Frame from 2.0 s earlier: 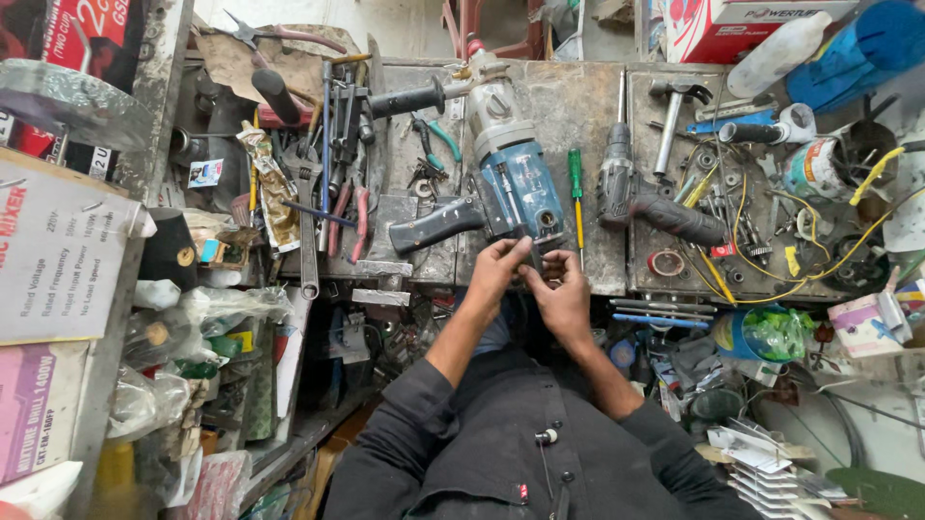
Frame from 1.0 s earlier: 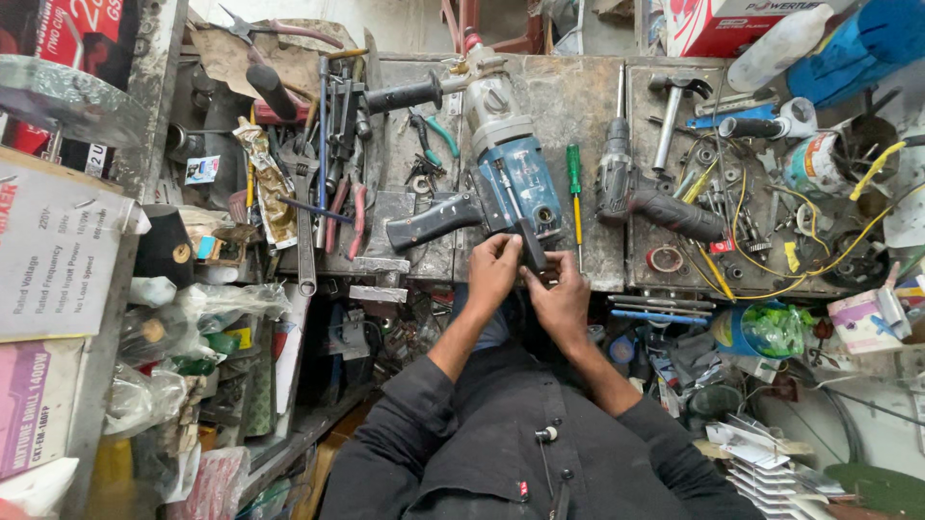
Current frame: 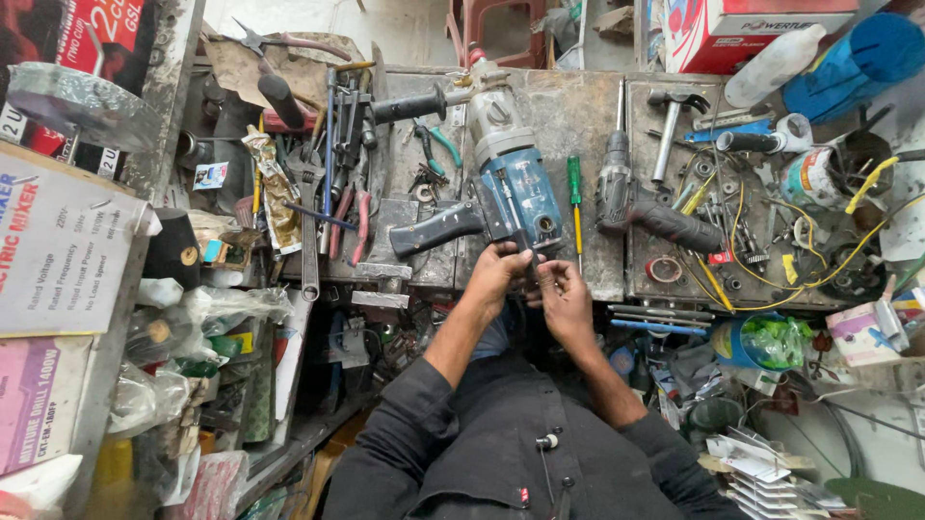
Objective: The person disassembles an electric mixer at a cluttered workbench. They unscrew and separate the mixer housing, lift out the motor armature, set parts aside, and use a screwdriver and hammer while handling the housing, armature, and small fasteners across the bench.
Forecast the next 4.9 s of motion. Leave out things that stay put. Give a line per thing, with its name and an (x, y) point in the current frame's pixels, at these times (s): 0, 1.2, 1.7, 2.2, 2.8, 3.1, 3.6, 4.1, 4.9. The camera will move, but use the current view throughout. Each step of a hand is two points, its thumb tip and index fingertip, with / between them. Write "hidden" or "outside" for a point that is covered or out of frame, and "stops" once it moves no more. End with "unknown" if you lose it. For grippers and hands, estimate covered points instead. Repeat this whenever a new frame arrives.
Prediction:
black-handled screwdriver: (522, 234) (518, 235) (516, 237) (516, 236) (513, 236) (520, 239) (596, 253) (602, 253) (549, 250)
left hand: (526, 251)/(518, 245) (533, 252)/(527, 245) (533, 255)/(523, 243) (523, 249)/(522, 248) (520, 255)/(523, 246) (508, 234)/(505, 236) (503, 186)/(501, 175) (500, 187)/(499, 176) (502, 195)/(502, 182)
right hand: (535, 271)/(544, 267) (523, 277)/(548, 265) (520, 277)/(543, 264) (521, 276)/(539, 268) (530, 266)/(538, 260) (534, 268)/(541, 262) (603, 284)/(608, 279) (610, 285)/(615, 280) (561, 282)/(565, 274)

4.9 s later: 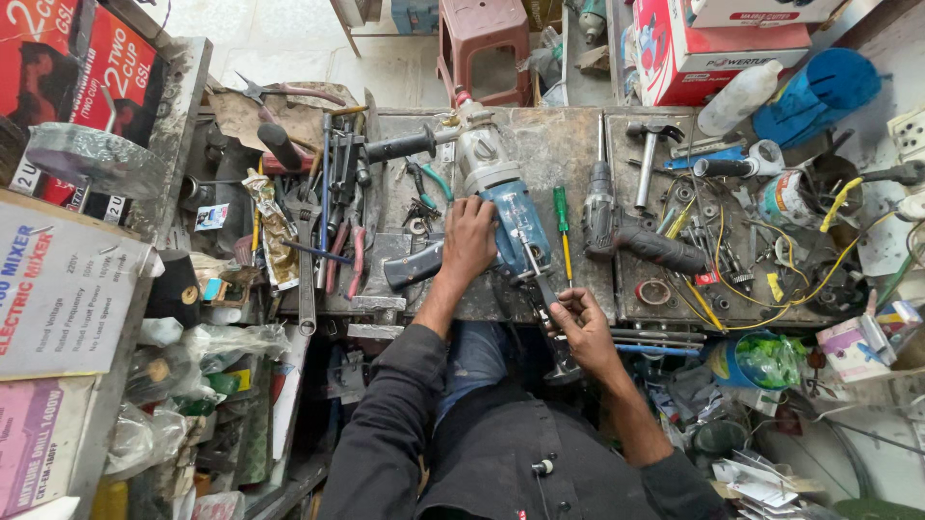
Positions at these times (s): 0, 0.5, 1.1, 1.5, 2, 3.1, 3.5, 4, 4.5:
black-handled screwdriver: (541, 277) (549, 276) (680, 248) (702, 235) (699, 224) (716, 221) stops
left hand: (493, 225)/(492, 213) (497, 246)/(501, 238) (556, 238)/(559, 230) (564, 231)/(561, 232) (566, 229)/(567, 219) (455, 148)/(486, 109) (467, 138)/(508, 120) (466, 138)/(502, 125) (476, 133)/(509, 125)
right hand: (555, 308)/(558, 300) (563, 305)/(565, 297) (684, 276)/(700, 271) (711, 243)/(726, 241) (725, 231)/(737, 229) (555, 300)/(584, 270) (514, 295)/(548, 264) (512, 299)/(530, 280) (515, 306)/(532, 289)

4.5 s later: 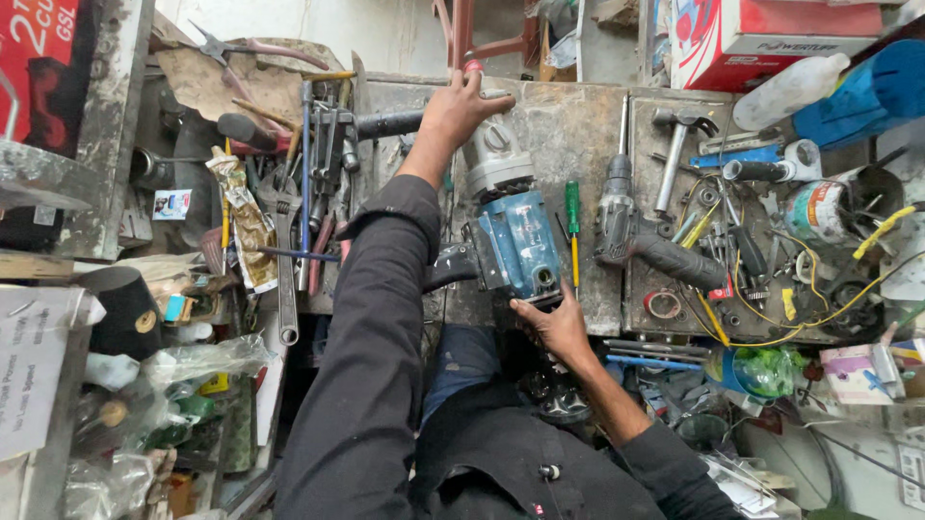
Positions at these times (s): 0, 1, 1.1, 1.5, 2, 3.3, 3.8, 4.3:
blue motor housing with black handles: (516, 247) (526, 259) (532, 268) (549, 314) (613, 334) (640, 241) (616, 98) (598, 107)
left hand: (480, 102)/(518, 95) (490, 101)/(524, 98) (499, 100)/(527, 100) (474, 102)/(520, 95) (466, 115)/(514, 88) (584, 374)/(596, 298) (633, 242)/(612, 174) (614, 229)/(593, 169)
right hand: (513, 303)/(532, 283) (526, 317)/(537, 305) (532, 329)/(544, 312) (557, 373)/(564, 342) (622, 392)/(620, 380) (794, 230)/(746, 217) (724, 38)/(678, 39) (650, 62)/(624, 52)

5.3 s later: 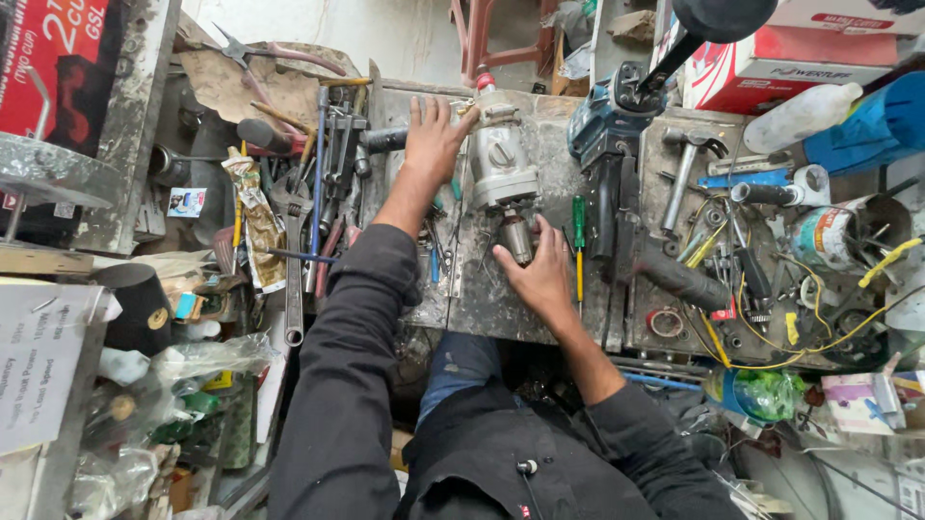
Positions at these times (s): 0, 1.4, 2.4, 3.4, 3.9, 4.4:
silver gearbox with side handle: (500, 159) (538, 262) (521, 201) (540, 224) (556, 223) (556, 221)
motor armature: (516, 237) (607, 299) (556, 150) (579, 174) (610, 188) (617, 186)
left hand: (445, 144)/(479, 98) (486, 257)/(493, 243) (479, 234)/(486, 203) (566, 242)/(540, 148) (585, 247)/(543, 141) (588, 249)/(539, 137)
right hand: (500, 249)/(539, 217) (617, 250)/(586, 295) (538, 171)/(554, 112) (534, 174)/(555, 156) (564, 177)/(591, 149) (566, 172)/(598, 145)

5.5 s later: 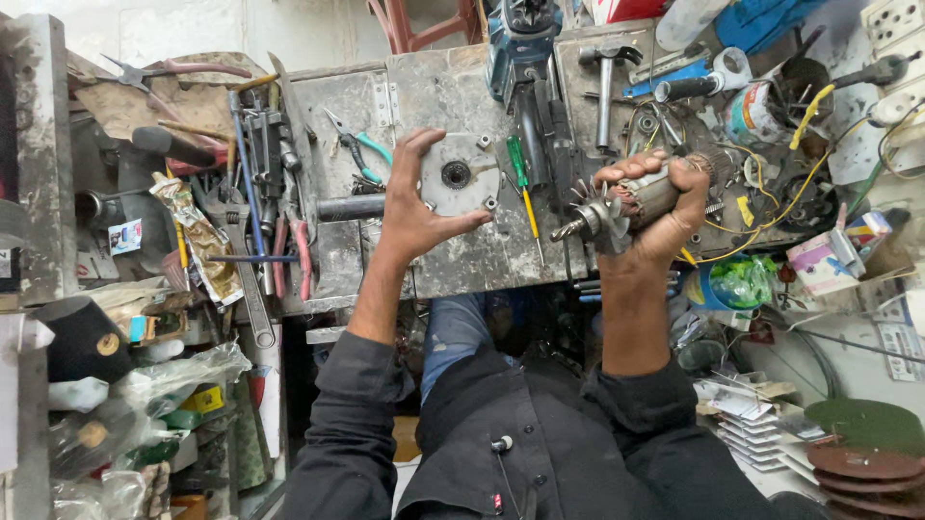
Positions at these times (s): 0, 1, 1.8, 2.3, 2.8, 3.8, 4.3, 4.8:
silver gearbox with side handle: (457, 179) (497, 232) (504, 229) (511, 227) (505, 224) (493, 212) (466, 184) (461, 176)
motor armature: (646, 196) (625, 166) (635, 169) (653, 173) (643, 169) (651, 179) (636, 229) (675, 254)
left hand: (487, 216)/(442, 133) (534, 267)/(537, 228) (542, 268)/(539, 224) (547, 266)/(545, 218) (551, 268)/(533, 207) (526, 253)/(482, 172) (501, 229)/(450, 135) (493, 221)/(449, 127)
right hand: (680, 165)/(664, 165) (647, 147)/(637, 126) (665, 130)/(643, 141) (683, 152)/(657, 149) (666, 159)/(660, 137) (677, 163)/(662, 154) (628, 221)/(656, 214) (678, 247)/(709, 234)

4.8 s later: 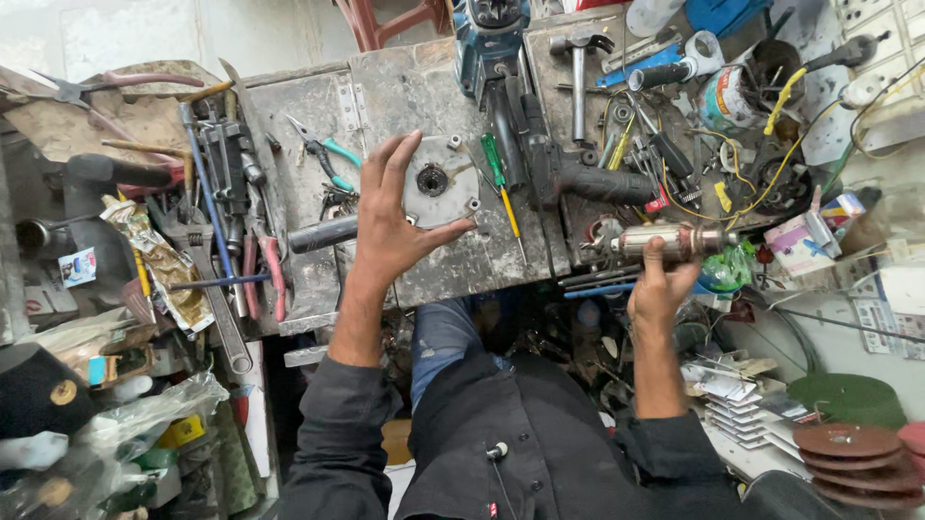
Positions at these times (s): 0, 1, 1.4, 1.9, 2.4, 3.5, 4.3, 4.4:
silver gearbox with side handle: (432, 182) (416, 207) (413, 215) (414, 210) (415, 202) (425, 181) (433, 184) (434, 183)
motor armature: (653, 243) (662, 334) (663, 310) hidden hidden hidden hidden hidden
left hand: (469, 226)/(415, 132) (451, 249)/(403, 163) (446, 257)/(402, 172) (447, 251)/(403, 166) (447, 249)/(403, 157) (451, 224)/(426, 131) (451, 223)/(421, 147) (452, 222)/(424, 145)
right hand: (656, 237)/(686, 222) (683, 311)/(686, 312) (677, 276)/(667, 272) (661, 274)/(643, 273) (665, 289)/(658, 302) (541, 241)/(549, 225) (428, 228)/(460, 145) (428, 228)/(460, 145)

